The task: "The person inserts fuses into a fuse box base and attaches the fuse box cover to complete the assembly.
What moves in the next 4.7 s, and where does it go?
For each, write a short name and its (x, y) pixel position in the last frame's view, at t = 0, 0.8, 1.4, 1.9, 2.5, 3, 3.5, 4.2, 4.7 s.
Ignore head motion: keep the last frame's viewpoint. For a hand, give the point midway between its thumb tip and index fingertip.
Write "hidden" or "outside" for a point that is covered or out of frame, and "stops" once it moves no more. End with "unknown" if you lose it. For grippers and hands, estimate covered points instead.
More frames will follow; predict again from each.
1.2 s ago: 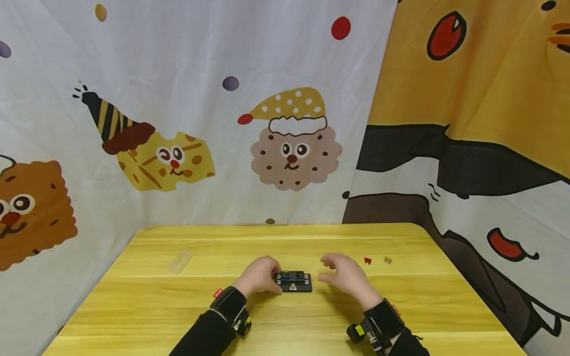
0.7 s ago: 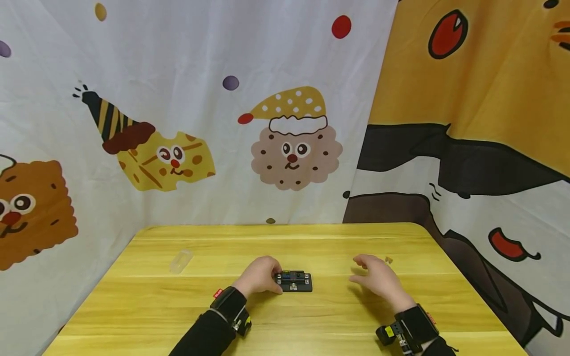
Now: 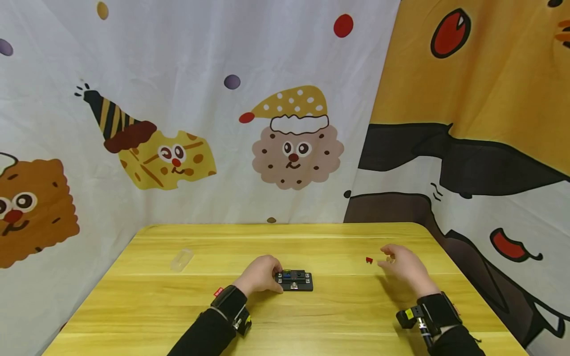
small tan blade fuse: (389, 259) (389, 259) (388, 259) (389, 259) (388, 259) (373, 257) (340, 260) (313, 265) (304, 267)
right hand: (384, 259) (396, 258) (395, 261) (395, 262) (396, 263) (380, 260) (346, 262) (317, 267) (307, 268)

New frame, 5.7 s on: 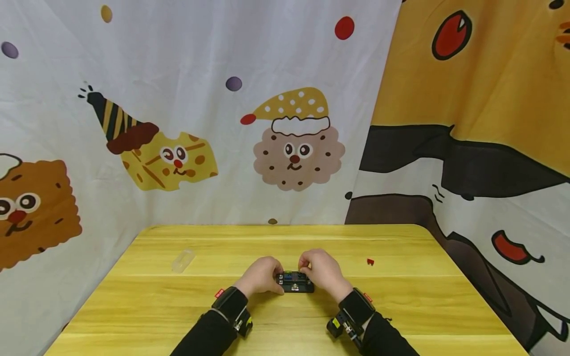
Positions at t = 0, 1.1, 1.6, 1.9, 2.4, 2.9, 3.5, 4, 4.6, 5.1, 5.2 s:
right hand: (303, 271) (304, 273) (304, 275) (304, 275) (304, 274) (315, 273) (335, 269) (360, 262) (378, 259) (375, 262) (375, 263)

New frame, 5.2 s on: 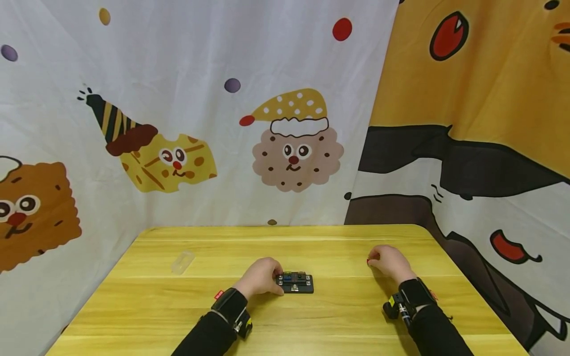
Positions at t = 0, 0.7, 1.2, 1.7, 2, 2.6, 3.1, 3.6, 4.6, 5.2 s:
small red blade fuse: (369, 261) (369, 261) (368, 260) (350, 257) (340, 259) (317, 267) (304, 272) (301, 274) stops
right hand: (374, 263) (374, 264) (374, 264) (356, 261) (346, 262) (321, 270) (309, 274) (305, 278) stops

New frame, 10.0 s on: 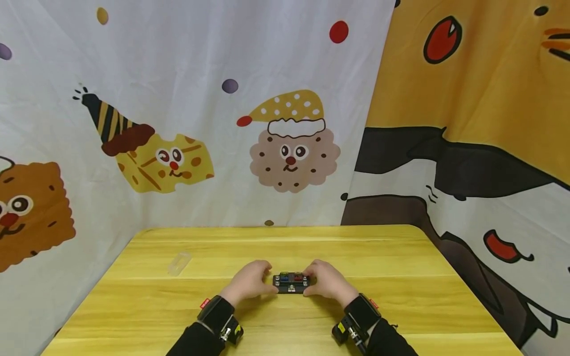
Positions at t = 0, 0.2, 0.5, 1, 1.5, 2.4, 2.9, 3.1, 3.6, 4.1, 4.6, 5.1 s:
clear plastic fuse box cover: (179, 264) (179, 264) (179, 264) (179, 264) (179, 263) (180, 262) (186, 261) (193, 258) (219, 260) (242, 261) (268, 264) (284, 268)
left hand: (277, 282) (271, 277) (257, 272) (225, 260) (198, 254) (182, 269) (183, 267) (191, 263) (220, 261) (244, 261) (271, 265) (287, 271)

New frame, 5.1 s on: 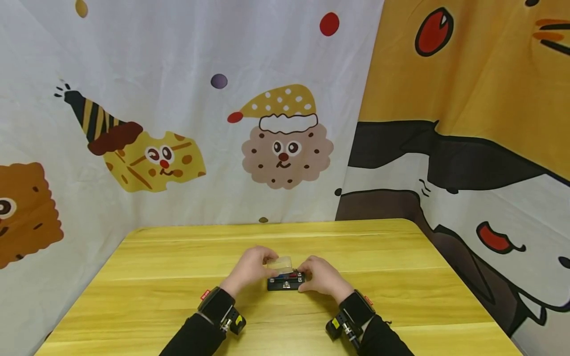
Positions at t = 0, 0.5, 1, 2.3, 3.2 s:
right hand: (301, 283) (300, 284) (300, 284) (296, 270) (295, 271)

